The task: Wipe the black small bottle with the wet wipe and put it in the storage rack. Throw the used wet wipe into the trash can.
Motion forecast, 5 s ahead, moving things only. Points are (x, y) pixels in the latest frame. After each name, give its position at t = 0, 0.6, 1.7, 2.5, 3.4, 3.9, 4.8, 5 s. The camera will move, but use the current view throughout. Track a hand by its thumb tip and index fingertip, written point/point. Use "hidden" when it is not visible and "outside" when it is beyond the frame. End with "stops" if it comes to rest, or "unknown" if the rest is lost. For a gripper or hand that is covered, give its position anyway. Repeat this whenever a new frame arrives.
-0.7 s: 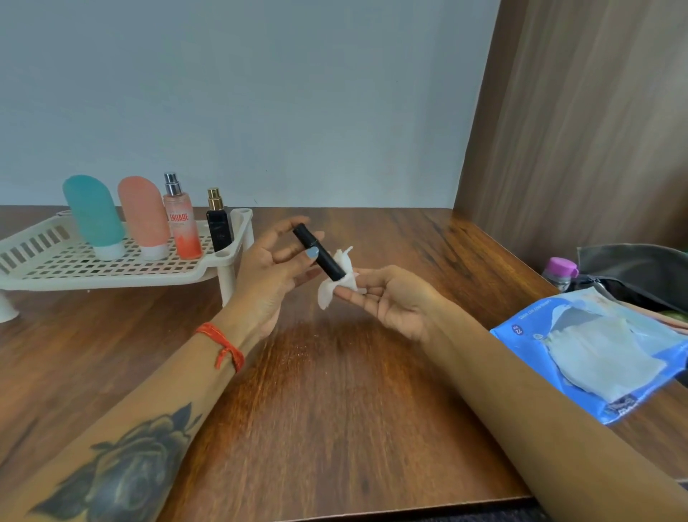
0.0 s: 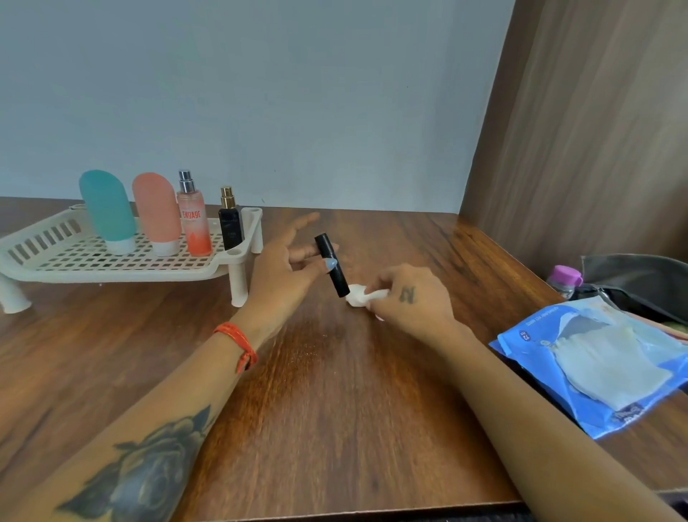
small slim black bottle: (332, 265) (342, 286) (28, 156) (46, 214) (55, 224) (52, 219) (59, 217) (59, 217)
left hand: (334, 261)/(325, 211) (344, 279)/(329, 200) outside outside/(6, 191) outside/(7, 194) outside (308, 261)/(294, 194) (342, 294)/(355, 237)
right hand: (371, 299)/(368, 289) (341, 258)/(335, 249) (55, 120)/(56, 115) (52, 186)/(53, 183) (59, 200)/(57, 194) (37, 183)/(50, 169) (334, 218)/(345, 200) (374, 278)/(383, 252)

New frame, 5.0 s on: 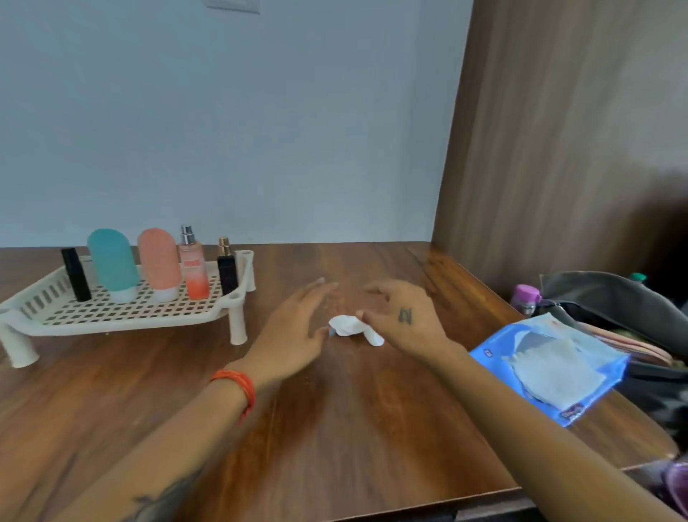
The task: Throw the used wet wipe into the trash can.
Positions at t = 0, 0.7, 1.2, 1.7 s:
crumpled white wet wipe: (355, 327) (421, 276) outside outside
left hand: (331, 327)/(339, 276) (400, 269)/(404, 265) outside outside
right hand: (358, 311)/(364, 287) (420, 270)/(422, 264) outside outside

